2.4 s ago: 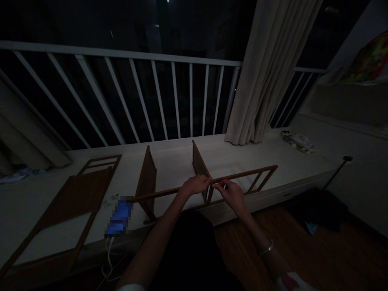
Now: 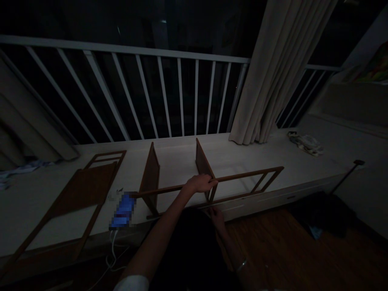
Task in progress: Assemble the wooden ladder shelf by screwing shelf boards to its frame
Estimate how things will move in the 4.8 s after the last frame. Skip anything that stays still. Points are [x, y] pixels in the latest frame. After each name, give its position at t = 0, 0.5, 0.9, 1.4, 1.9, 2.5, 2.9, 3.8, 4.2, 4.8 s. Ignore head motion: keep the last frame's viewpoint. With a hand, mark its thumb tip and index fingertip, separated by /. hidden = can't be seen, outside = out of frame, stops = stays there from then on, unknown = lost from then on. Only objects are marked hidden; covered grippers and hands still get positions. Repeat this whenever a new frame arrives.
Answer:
left hand: [219, 183]/[210, 186] [218, 182]/[210, 186] [219, 182]/[210, 186] [217, 186]/[210, 177] [217, 184]/[210, 171] [217, 184]/[215, 168] stops

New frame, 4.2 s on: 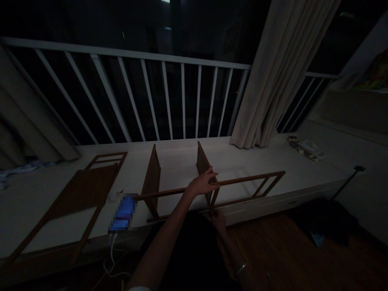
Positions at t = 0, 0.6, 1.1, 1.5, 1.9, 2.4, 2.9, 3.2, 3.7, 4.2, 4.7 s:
right hand: [209, 211]/[207, 213] [210, 211]/[208, 213] [213, 218]/[211, 222] [222, 208]/[218, 213] [221, 195]/[218, 195] [222, 188]/[217, 191] stops

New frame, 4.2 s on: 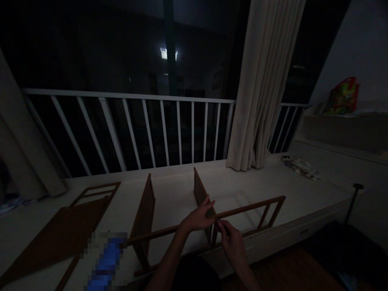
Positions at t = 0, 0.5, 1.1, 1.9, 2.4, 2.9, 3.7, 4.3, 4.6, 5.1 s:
small metal hex key: [218, 221] [217, 222] [217, 222] [218, 222] [218, 221] [218, 222] [217, 225] [219, 228] stops
right hand: [221, 225]/[216, 224] [219, 226]/[215, 227] [219, 225]/[216, 226] [219, 225]/[216, 226] [220, 224]/[217, 225] [219, 225]/[215, 226] [219, 228]/[217, 228] [229, 230]/[225, 229] [229, 232]/[225, 232] [225, 234]/[222, 232]

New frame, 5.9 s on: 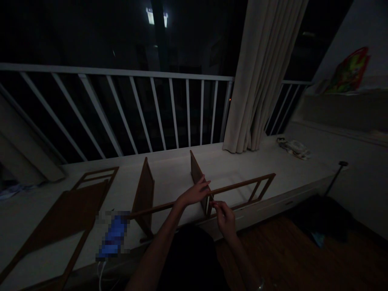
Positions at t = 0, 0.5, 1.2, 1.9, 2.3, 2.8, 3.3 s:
small metal hex key: [213, 200] [213, 199] [213, 199] [213, 199] [218, 217] [209, 227] [182, 237]
left hand: [210, 191]/[212, 183] [210, 190]/[211, 182] [210, 191]/[211, 182] [211, 196]/[210, 184] [213, 202]/[210, 185] [200, 216]/[201, 200] [184, 249]/[182, 250]
right hand: [217, 207]/[213, 205] [215, 205]/[216, 202] [215, 203]/[216, 208] [213, 203]/[212, 211] [220, 219]/[217, 228] [212, 232]/[208, 240] [184, 248]/[180, 249]

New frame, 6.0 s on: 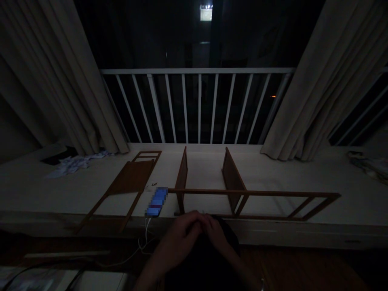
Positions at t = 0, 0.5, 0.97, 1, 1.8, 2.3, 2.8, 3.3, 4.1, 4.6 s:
wooden ladder frame with two shelf boards: [236, 191] [236, 191] [236, 191] [236, 191] [240, 191] [240, 191] [241, 192] [247, 191] [253, 187] [249, 183]
small metal hex key: hidden [188, 219] [175, 205] [175, 204] [176, 198] [176, 198] [175, 198] [181, 198] hidden hidden
left hand: [202, 225]/[206, 228] [189, 220]/[191, 219] [177, 204]/[177, 208] [177, 203]/[177, 206] [177, 197]/[177, 195] [176, 197]/[175, 195] [176, 197]/[175, 196] [182, 204]/[183, 198] [215, 214]/[212, 207] [202, 221]/[200, 209]

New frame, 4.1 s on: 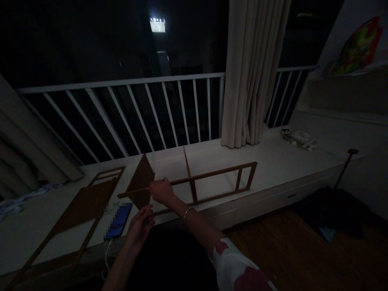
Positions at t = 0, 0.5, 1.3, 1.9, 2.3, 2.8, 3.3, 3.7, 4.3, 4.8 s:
wooden ladder frame with two shelf boards: [190, 178] [189, 175] [181, 169] [183, 173] [190, 176] [190, 178] [187, 183] [181, 188] [187, 186] [196, 176]
left hand: [153, 211]/[153, 206] [144, 222]/[145, 212] [129, 219]/[130, 215] [127, 255]/[127, 248] [134, 242]/[136, 236] [151, 221]/[156, 216] [133, 246]/[136, 237] [126, 229]/[131, 220] [139, 195]/[142, 196] [151, 178]/[155, 181]
right hand: [148, 189]/[154, 188] [147, 187]/[153, 186] [145, 183]/[153, 181] [159, 188]/[168, 185] [185, 185]/[191, 185] [186, 176]/[189, 176] [166, 194]/[163, 184] [175, 209]/[164, 199] [197, 209]/[188, 207] [216, 197]/[212, 200]

